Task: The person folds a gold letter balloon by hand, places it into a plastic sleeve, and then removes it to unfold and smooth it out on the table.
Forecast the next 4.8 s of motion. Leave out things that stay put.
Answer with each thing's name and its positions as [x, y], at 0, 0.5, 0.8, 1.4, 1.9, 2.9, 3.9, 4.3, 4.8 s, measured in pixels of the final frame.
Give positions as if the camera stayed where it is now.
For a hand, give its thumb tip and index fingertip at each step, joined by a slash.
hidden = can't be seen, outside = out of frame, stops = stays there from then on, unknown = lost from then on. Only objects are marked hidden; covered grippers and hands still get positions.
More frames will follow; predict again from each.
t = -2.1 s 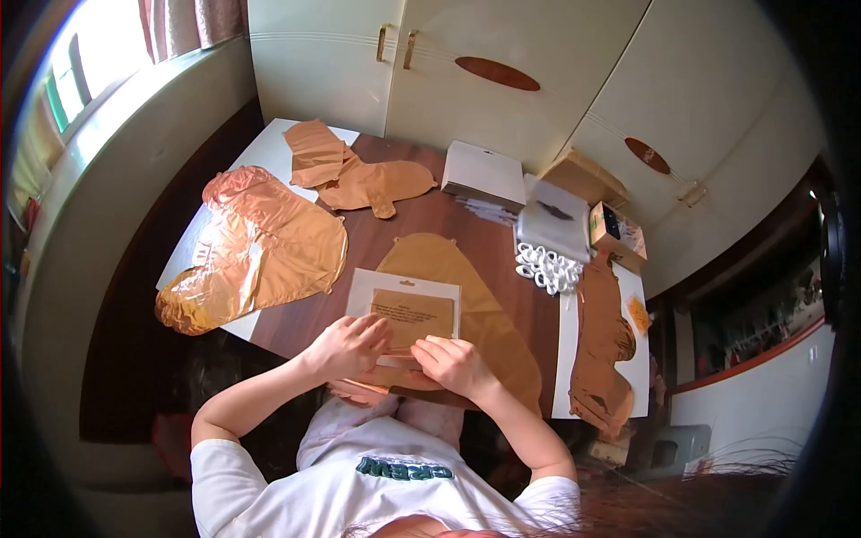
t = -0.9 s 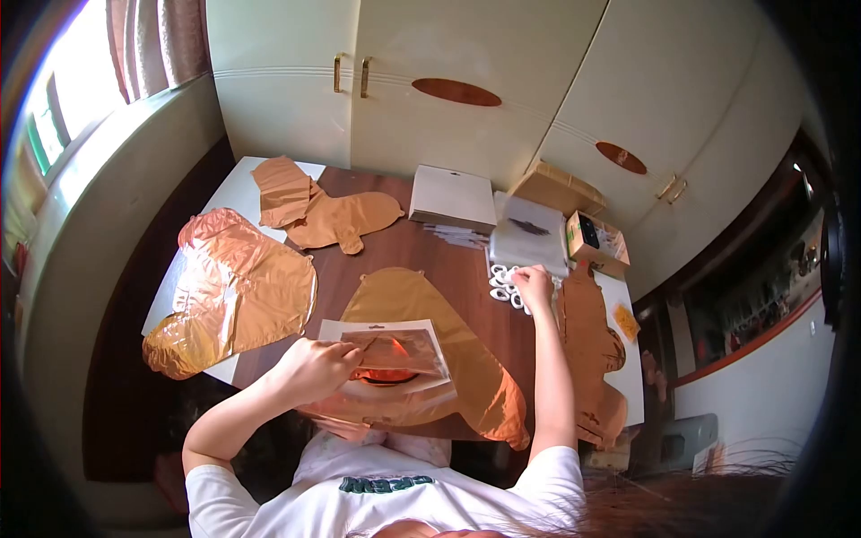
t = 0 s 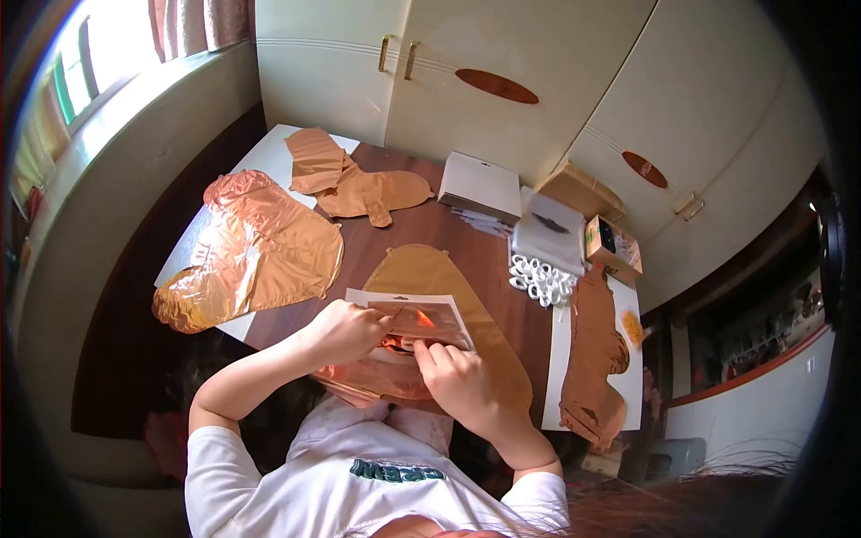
thin white plastic straw: hidden hidden hidden hidden hidden [445, 377] [458, 338] [459, 327] [457, 324]
left hand: [369, 341]/[384, 322] [376, 362]/[382, 336] [374, 373]/[379, 346] [382, 370]/[390, 309] [384, 366]/[386, 301] [385, 368]/[393, 306] unknown
right hand: [425, 365]/[421, 352] [383, 399]/[391, 363] [408, 412]/[406, 395] [450, 365]/[448, 356] [508, 246]/[512, 247] [442, 404]/[438, 389] [455, 384]/[455, 364] [452, 376]/[453, 359] [460, 368]/[456, 359]

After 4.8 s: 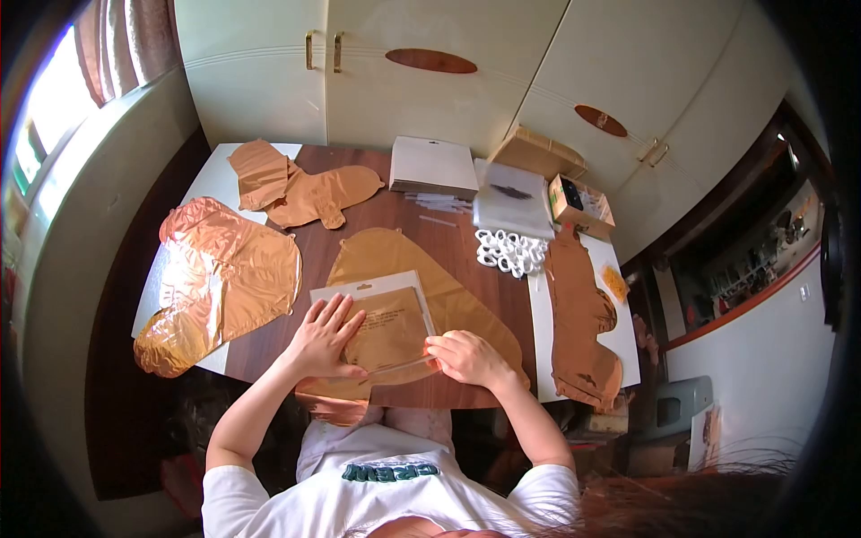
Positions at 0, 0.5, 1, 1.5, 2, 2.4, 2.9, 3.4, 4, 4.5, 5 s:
left hand: [365, 374]/[360, 311] [367, 360]/[366, 299] [374, 347]/[373, 292] [372, 348]/[375, 294] [371, 351]/[374, 296] [349, 380]/[363, 352] [339, 368]/[351, 354] [343, 378]/[345, 358] [341, 355]/[337, 350] [339, 350]/[338, 341] [338, 356]/[342, 342]
right hand: [441, 359]/[434, 351] [427, 360]/[421, 349] [345, 379]/[347, 373] [362, 373]/[367, 372] [551, 350]/[553, 346] [447, 359]/[433, 346] [443, 374]/[432, 348] [440, 357]/[437, 342] [440, 348]/[447, 351] [436, 339]/[440, 332] [440, 337]/[441, 331]

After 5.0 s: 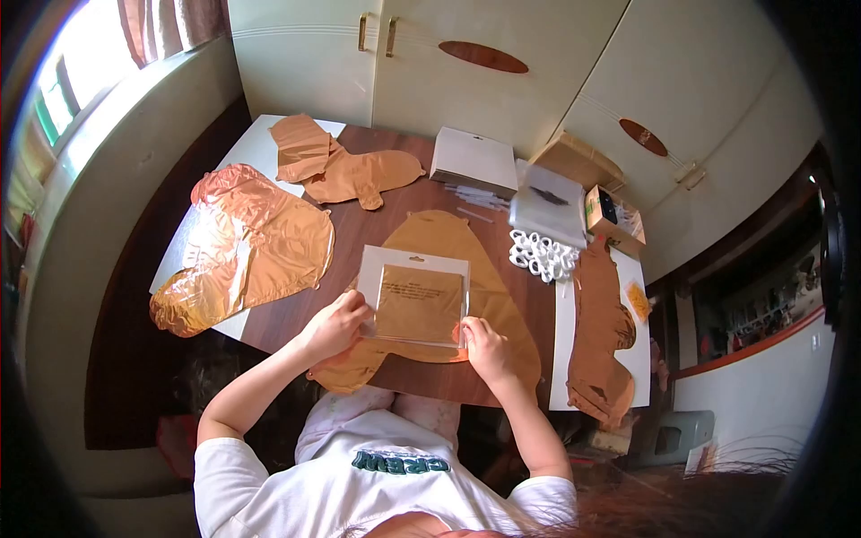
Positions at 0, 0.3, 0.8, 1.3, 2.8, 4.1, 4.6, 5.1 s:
clear plastic sleeve with white card and folded gold balloons: [413, 299] [410, 295] [409, 301] [413, 295] [440, 308] [420, 315] [426, 326] [430, 332]
left hand: [360, 335]/[366, 322] [425, 370]/[428, 345] [393, 364]/[384, 326] [365, 305]/[355, 274] [358, 315]/[354, 277] [366, 316]/[365, 286] [377, 329]/[378, 318] [373, 304]/[385, 301]
right hand: [465, 330]/[466, 324] [453, 334]/[461, 323] [443, 338]/[461, 323] [448, 334]/[471, 304] [500, 298]/[501, 286] [473, 331]/[479, 339] [463, 338]/[473, 305] [480, 329]/[475, 321]

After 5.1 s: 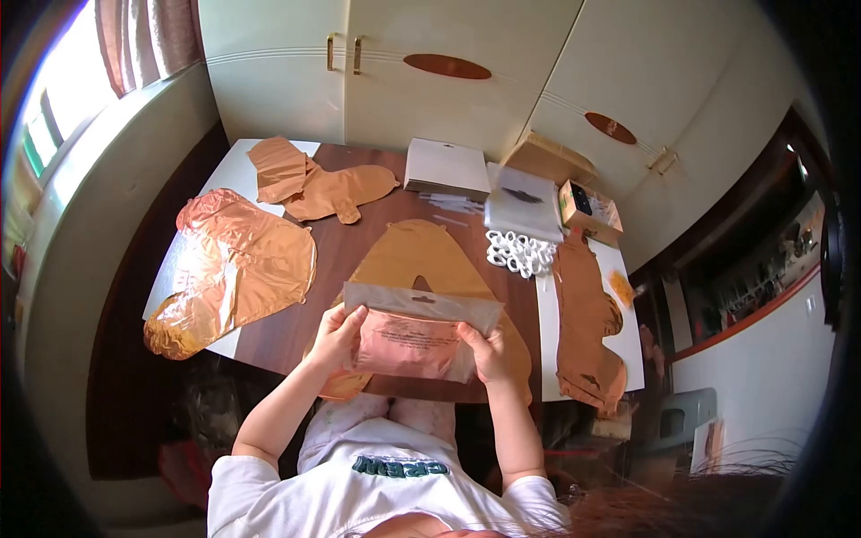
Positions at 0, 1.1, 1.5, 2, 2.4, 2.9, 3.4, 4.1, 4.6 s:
clear plastic sleeve with white card and folded gold balloons: [414, 334] [602, 441] [571, 424] hidden hidden hidden hidden hidden hidden
gold letter A balloon: [421, 269] [421, 269] [421, 269] [421, 269] [415, 321] [418, 310] [418, 309] [418, 308] [333, 339]
rose-gold foil balloon with valve tab: [587, 319] [587, 319] [587, 319] [587, 319] [587, 319] [587, 319] [589, 314] [604, 317] [444, 340]
left hand: [358, 311]/[369, 308] [419, 408]/[429, 403] [417, 413]/[427, 409] [432, 455]/[442, 432] [275, 411]/[278, 411] [229, 412]/[237, 411] [177, 370]/[172, 364] [368, 354]/[375, 315] [386, 323]/[378, 291]
right hand: [461, 326]/[456, 319] [584, 456]/[584, 460] [556, 430]/[574, 434] [483, 449]/[470, 460] [374, 385]/[375, 352] [403, 346]/[412, 318] [575, 334]/[581, 324] [613, 304]/[606, 303] [400, 366]/[403, 349]

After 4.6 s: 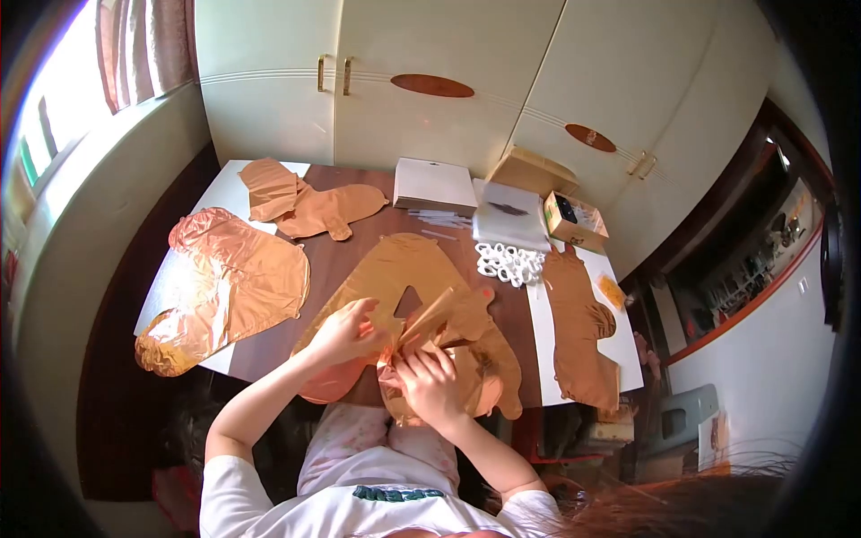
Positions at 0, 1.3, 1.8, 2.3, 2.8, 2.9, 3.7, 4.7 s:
rose-gold foil balloon with valve tab: [441, 347] [427, 330] [420, 316] [418, 317] stops
left hand: [383, 333]/[374, 303] [403, 302]/[402, 265] [392, 320]/[393, 280] [394, 324]/[394, 283] [308, 249]/[309, 234] [285, 231]/[285, 218] [259, 177]/[258, 170] [285, 230]/[286, 218]
right hand: [399, 375]/[401, 359] [434, 366]/[442, 334] [473, 344]/[471, 324] [479, 345]/[473, 329] [362, 267]/[356, 249] [330, 253]/[325, 237] [301, 224]/[308, 223] [305, 225]/[311, 222]

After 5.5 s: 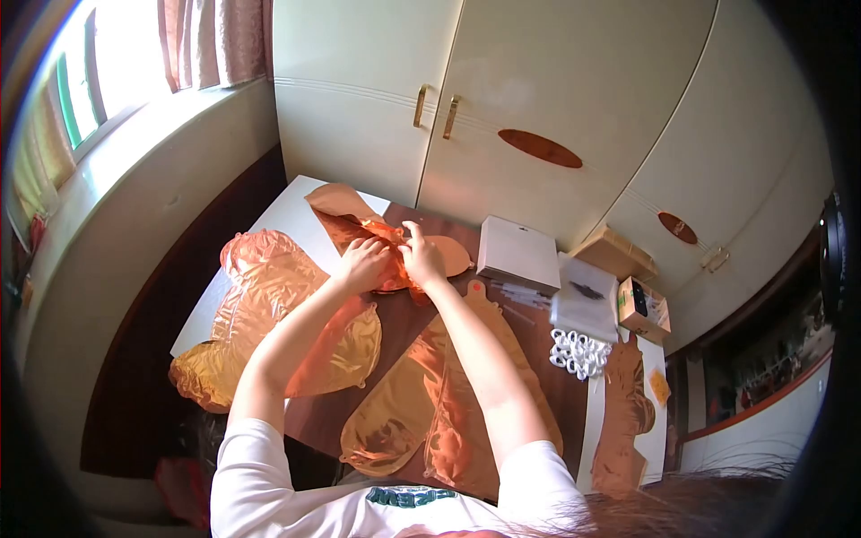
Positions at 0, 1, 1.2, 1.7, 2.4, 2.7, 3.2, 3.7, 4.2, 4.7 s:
long rose-gold foil balloon: [386, 235] [455, 231] [454, 258] [479, 267] [498, 389] [492, 409] [482, 406] stops
left hand: [388, 275]/[387, 254] [383, 257]/[373, 239] [370, 254]/[357, 243] [344, 206]/[340, 202] [440, 375]/[437, 360] [451, 378]/[459, 362] [451, 377]/[455, 352] [450, 410]/[465, 372] stops
right hand: [399, 245]/[404, 223] [562, 228]/[552, 208] [553, 281]/[542, 260] [566, 316]/[570, 303] [510, 462]/[510, 449] [467, 482]/[471, 473] [523, 412]/[524, 399] [521, 401]/[519, 388] [519, 403]/[515, 390] [514, 406]/[513, 390]

